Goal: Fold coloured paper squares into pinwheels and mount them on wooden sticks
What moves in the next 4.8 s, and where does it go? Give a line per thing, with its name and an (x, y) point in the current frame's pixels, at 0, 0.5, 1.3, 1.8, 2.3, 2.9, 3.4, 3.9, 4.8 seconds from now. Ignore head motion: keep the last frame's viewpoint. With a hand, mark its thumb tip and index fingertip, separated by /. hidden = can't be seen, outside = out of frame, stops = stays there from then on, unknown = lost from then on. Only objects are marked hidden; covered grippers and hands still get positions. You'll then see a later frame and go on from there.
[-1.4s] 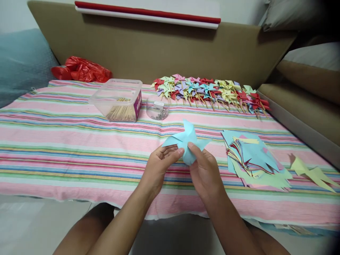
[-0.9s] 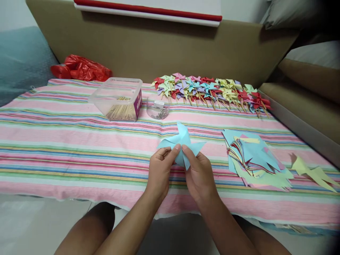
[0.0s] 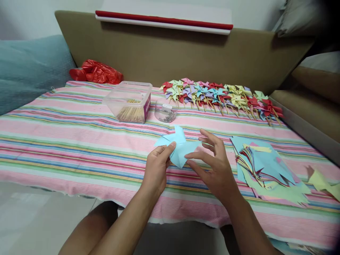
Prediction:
light blue paper pinwheel: (178, 145) (182, 146) (186, 147) (186, 147) (169, 131) (130, 110) (120, 101) (130, 104) (184, 126)
left hand: (176, 142)/(176, 152) (183, 145)/(180, 154) (186, 147)/(185, 157) (186, 147)/(183, 156) (169, 130)/(164, 140) (128, 107)/(130, 113) (118, 100)/(123, 105) (129, 103)/(133, 108) (185, 124)/(181, 130)
right hand: (190, 159)/(186, 158) (192, 153)/(191, 156) (192, 151)/(192, 152) (191, 152)/(191, 153) (196, 142)/(199, 139) (165, 109)/(165, 110) unknown

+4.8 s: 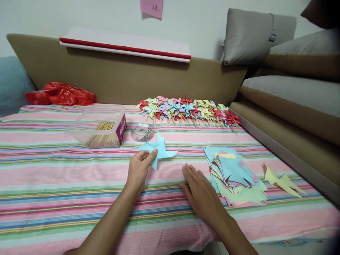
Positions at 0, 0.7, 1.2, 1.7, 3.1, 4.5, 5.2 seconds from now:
light blue paper pinwheel: (158, 150) (168, 155) (171, 156) (173, 158) (175, 159) stops
left hand: (158, 150)/(157, 154) (168, 157)/(157, 169) (170, 160)/(160, 170) (172, 161)/(164, 169) (174, 163)/(163, 175) stops
right hand: (181, 182)/(182, 168) (175, 165)/(173, 167) (178, 163)/(176, 164) (178, 164)/(175, 166) (178, 165)/(179, 166) (178, 164)/(188, 164) (178, 163)/(189, 164)

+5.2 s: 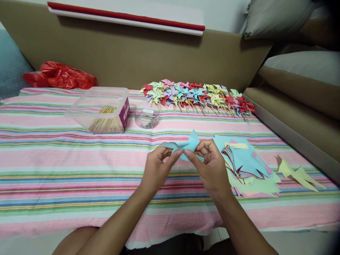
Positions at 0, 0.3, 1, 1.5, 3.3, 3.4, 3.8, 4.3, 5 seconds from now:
light blue paper pinwheel: (184, 147) (184, 147) (174, 144) (177, 145) (195, 123) (196, 124) (187, 132) (187, 131) (193, 128)
small metal pin: hidden hidden (173, 144) (177, 146) (195, 124) (196, 124) (187, 132) (187, 131) (195, 128)
wooden stick: hidden hidden hidden hidden hidden hidden hidden (96, 104) (144, 113)
left hand: (182, 150)/(171, 161) (182, 150)/(179, 154) (174, 144)/(172, 153) (177, 146)/(173, 156) (100, 90)/(97, 97) (103, 94)/(98, 92) (107, 112)/(103, 109) (108, 98)/(103, 94) (144, 120)/(152, 120)
right hand: (187, 150)/(198, 151) (186, 150)/(196, 151) (184, 154)/(192, 144) (183, 154)/(184, 154) (199, 122)/(191, 119) (201, 122)/(192, 119) (192, 129)/(181, 128) (192, 127)/(182, 126) (196, 131)/(194, 131)

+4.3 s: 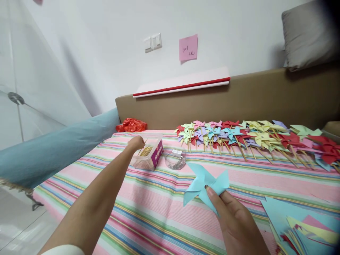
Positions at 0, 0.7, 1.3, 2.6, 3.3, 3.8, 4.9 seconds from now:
light blue paper pinwheel: (206, 186) (213, 185) (192, 204) (160, 240) (157, 247) (158, 246) (151, 254)
small metal pin: (206, 186) (214, 185) hidden hidden hidden hidden hidden
wooden stick: (143, 145) (162, 165) (186, 190) (167, 219) (163, 224) (165, 224) (156, 240)
left hand: (150, 140)/(149, 137) (161, 172)/(169, 171) (178, 199)/(182, 192) (161, 214)/(167, 221) (160, 217)/(163, 224) (164, 217)/(163, 223) (154, 222)/(155, 226)
right hand: (208, 185)/(203, 178) (215, 190)/(215, 188) (189, 205)/(183, 196) (167, 241)/(161, 235) (161, 251)/(160, 238) (164, 234)/(162, 235) (162, 251)/(173, 243)

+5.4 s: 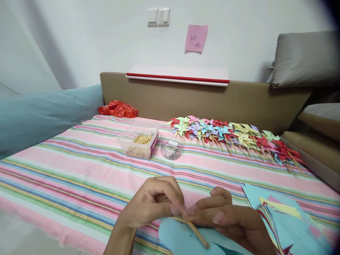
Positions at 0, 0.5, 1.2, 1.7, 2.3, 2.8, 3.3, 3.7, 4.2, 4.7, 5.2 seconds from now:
light blue paper pinwheel: (194, 239) (202, 231) (184, 147) (188, 146) (250, 128) hidden hidden hidden hidden hidden hidden
wooden stick: (195, 231) (201, 215) (183, 170) (188, 171) (248, 149) hidden hidden hidden hidden hidden hidden
left hand: (183, 212)/(186, 215) (185, 203)/(190, 207) (187, 171)/(186, 170) (193, 173)/(195, 179) (233, 196)/(242, 212) unknown

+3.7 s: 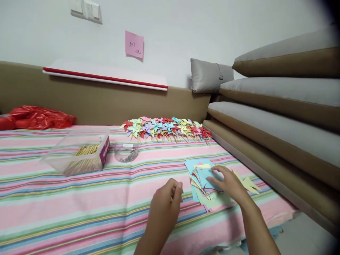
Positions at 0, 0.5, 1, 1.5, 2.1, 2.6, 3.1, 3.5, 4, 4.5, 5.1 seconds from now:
light blue slit paper square: (211, 178) (211, 178) (210, 178) (210, 177) (209, 176) (228, 160) (164, 173) (155, 175) (146, 172) (146, 170) (150, 168)
left hand: (182, 183)/(180, 197) (185, 183)/(185, 196) (183, 183)/(183, 197) (183, 184)/(183, 197) (185, 187)/(186, 199) (184, 185)/(183, 196) (163, 172)/(166, 174) (155, 171)/(157, 173) (147, 170)/(147, 169) (147, 171)/(147, 170) (157, 172)/(154, 170)
right hand: (209, 176)/(210, 171) (208, 186)/(206, 176) (207, 187)/(206, 176) (209, 182)/(205, 174) (212, 179)/(206, 173) (231, 163)/(230, 156) (168, 167)/(167, 155) (166, 167)/(168, 154) (159, 182)/(156, 174) (157, 178)/(154, 181) (157, 172)/(158, 176)

